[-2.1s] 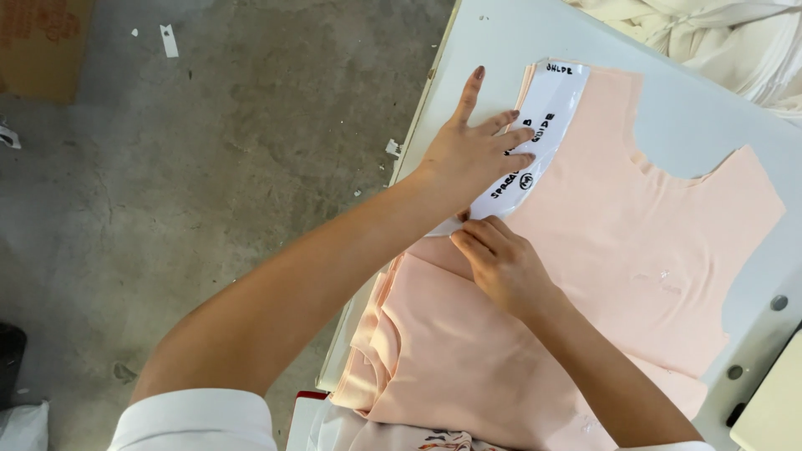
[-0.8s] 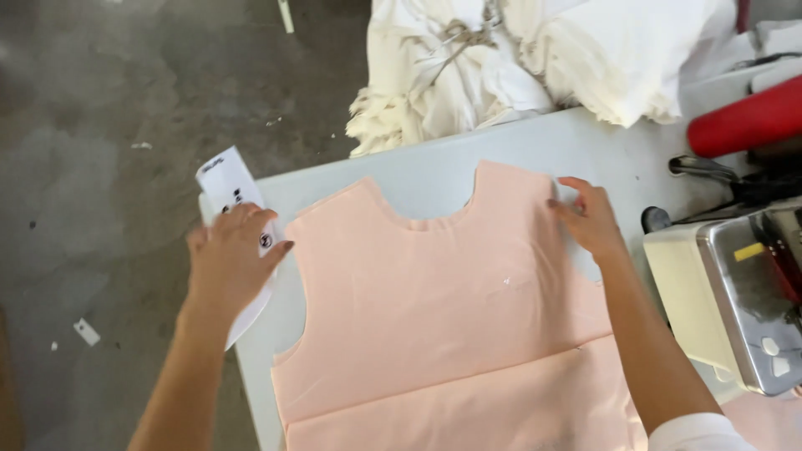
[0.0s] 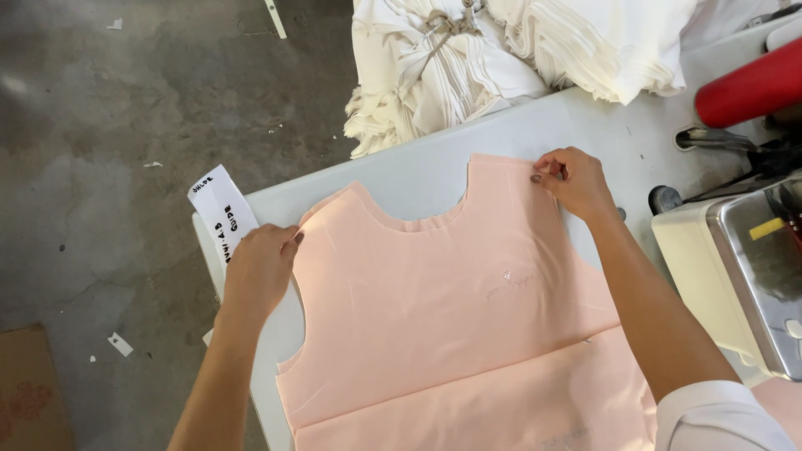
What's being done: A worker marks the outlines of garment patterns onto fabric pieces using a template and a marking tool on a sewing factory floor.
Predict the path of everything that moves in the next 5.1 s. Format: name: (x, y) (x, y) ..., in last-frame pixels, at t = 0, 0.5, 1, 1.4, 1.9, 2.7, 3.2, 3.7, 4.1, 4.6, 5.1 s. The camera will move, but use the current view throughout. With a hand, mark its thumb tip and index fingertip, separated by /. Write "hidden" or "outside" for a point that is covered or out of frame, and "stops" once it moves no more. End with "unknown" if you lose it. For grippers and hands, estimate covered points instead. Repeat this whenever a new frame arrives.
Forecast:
curved white and grey pattern template: (233, 238) (233, 238) (233, 238) (233, 238) (233, 238) (379, 161) (472, 219) (526, 252) (530, 255) (524, 251) (529, 247)
peach fabric bodice panel: (439, 294) (464, 314) (478, 442) outside (471, 446) stops
left hand: (294, 243)/(299, 243) (283, 349)/(303, 338) outside outside unknown
right hand: (543, 178)/(538, 169) (657, 251)/(665, 253) outside (501, 438)/(505, 415) (340, 272)/(349, 258) (405, 114)/(406, 123) (540, 223)/(570, 223) (580, 326)/(593, 300) (596, 322)/(602, 303) stops

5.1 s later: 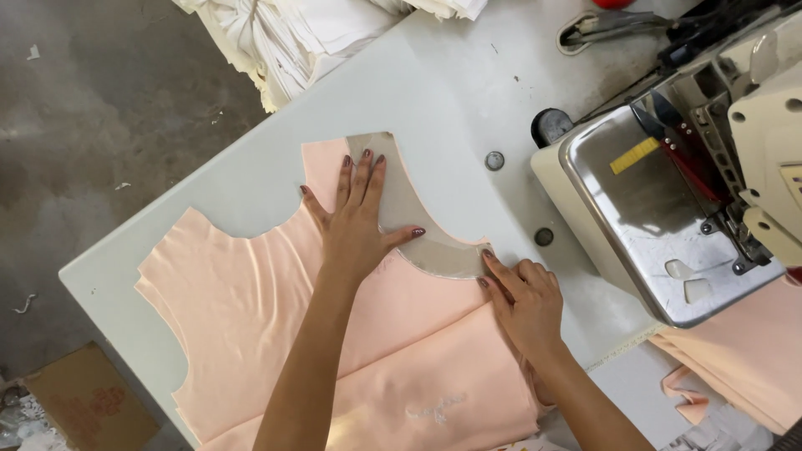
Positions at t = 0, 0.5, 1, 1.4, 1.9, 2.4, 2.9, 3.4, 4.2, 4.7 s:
curved white and grey pattern template: (407, 215) (406, 211) (406, 213) (405, 213) (409, 215) (400, 211) (397, 209) (398, 210) (403, 197) (396, 212)
small white marking chalk: hidden hidden hidden hidden hidden (461, 278) (455, 274) (420, 242) (364, 190) (340, 129)
left hand: (422, 229)/(380, 162) (421, 224)/(380, 157) (421, 225)/(381, 156) (422, 225)/(382, 158) (453, 266)/(405, 184) (449, 266)/(403, 181) (451, 267)/(405, 180) (445, 266)/(404, 181) (458, 259)/(434, 208) (423, 232)/(408, 188)
right hand: (485, 281)/(486, 257) (485, 279)/(485, 255) (487, 278)/(486, 254) (487, 277)/(486, 254) (499, 279)/(490, 255) (470, 278)/(459, 269) (472, 276)/(461, 272) (482, 281)/(471, 280) (366, 192)/(367, 190) (349, 125)/(348, 122)

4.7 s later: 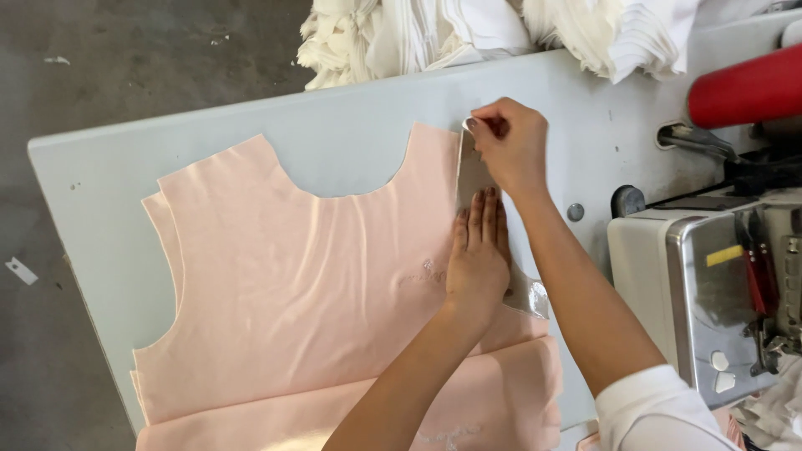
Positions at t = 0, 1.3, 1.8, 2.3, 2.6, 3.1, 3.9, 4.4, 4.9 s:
curved white and grey pattern template: (491, 225) (505, 237) (479, 227) (483, 222) (479, 218) (273, 263) (236, 283) (219, 289) (202, 288)
small white marking chalk: (467, 124) (509, 304) hidden hidden hidden hidden hidden hidden hidden
left hand: (495, 253)/(499, 206) (498, 235)/(506, 177) unknown
right hand: (480, 125)/(479, 121) (521, 309)/(511, 294) (530, 270)/(513, 260) (490, 270)/(515, 251) (481, 276)/(500, 254) (317, 296)/(315, 315) (255, 306)/(270, 337) (245, 277)/(257, 311) (231, 279)/(244, 306)

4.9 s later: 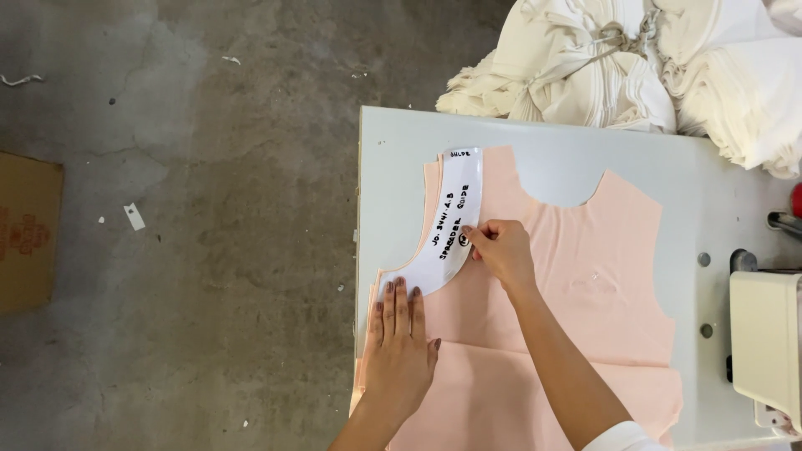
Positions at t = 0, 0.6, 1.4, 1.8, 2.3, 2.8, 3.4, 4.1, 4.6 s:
small white marking chalk: hidden hidden hidden hidden hidden hidden hidden (513, 194) (489, 178)
left hand: (436, 338)/(416, 291) (436, 338)/(416, 291) (441, 336)/(420, 287) (431, 323)/(419, 290) (427, 269)/(470, 197) (421, 270)/(469, 200) (423, 271)/(471, 198) (423, 269)/(470, 188) (419, 257)/(473, 185)
right hand: (465, 228)/(474, 250) (472, 219)/(474, 238) (472, 214)/(476, 227) (473, 217)/(477, 227) (475, 224)/(475, 228) (473, 223)/(474, 229) (473, 224)/(475, 228) (513, 195)/(507, 182) (493, 181)/(492, 176)

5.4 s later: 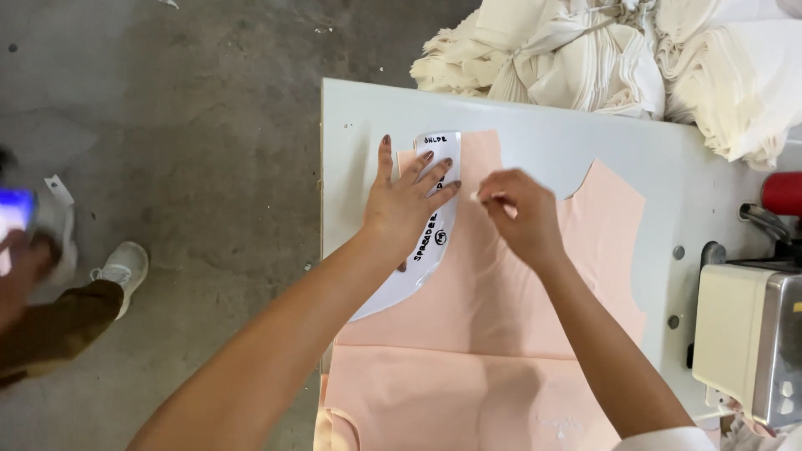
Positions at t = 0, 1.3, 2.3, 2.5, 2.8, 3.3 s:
curved white and grey pattern template: (424, 233) (429, 234) (415, 221) (387, 202) (386, 197) (337, 131)
small white marking chalk: (477, 197) (435, 287) (455, 280) (594, 286) (696, 315) hidden
left hand: (393, 232)/(458, 187) (388, 252)/(456, 216) (386, 237)/(442, 203) (372, 255)/(413, 173) (417, 187)/(392, 126) (362, 140)/(360, 139)
right hand: (489, 195)/(482, 190) (444, 284)/(437, 284) (473, 279)/(458, 274) (599, 287)/(606, 282) (702, 319)/(714, 310) (663, 231)/(652, 232)

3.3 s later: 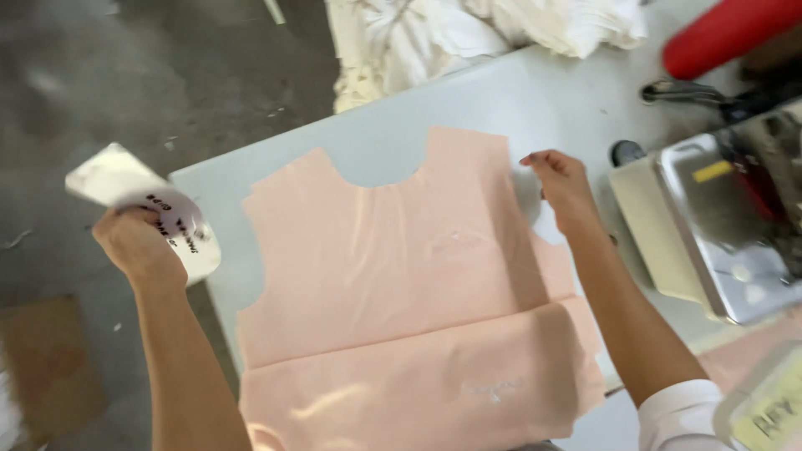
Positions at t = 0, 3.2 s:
curved white and grey pattern template: (160, 210) outside
peach fabric bodice panel: (395, 257) (424, 350)
left hand: (168, 211)/(155, 212) (325, 429)/(297, 439)

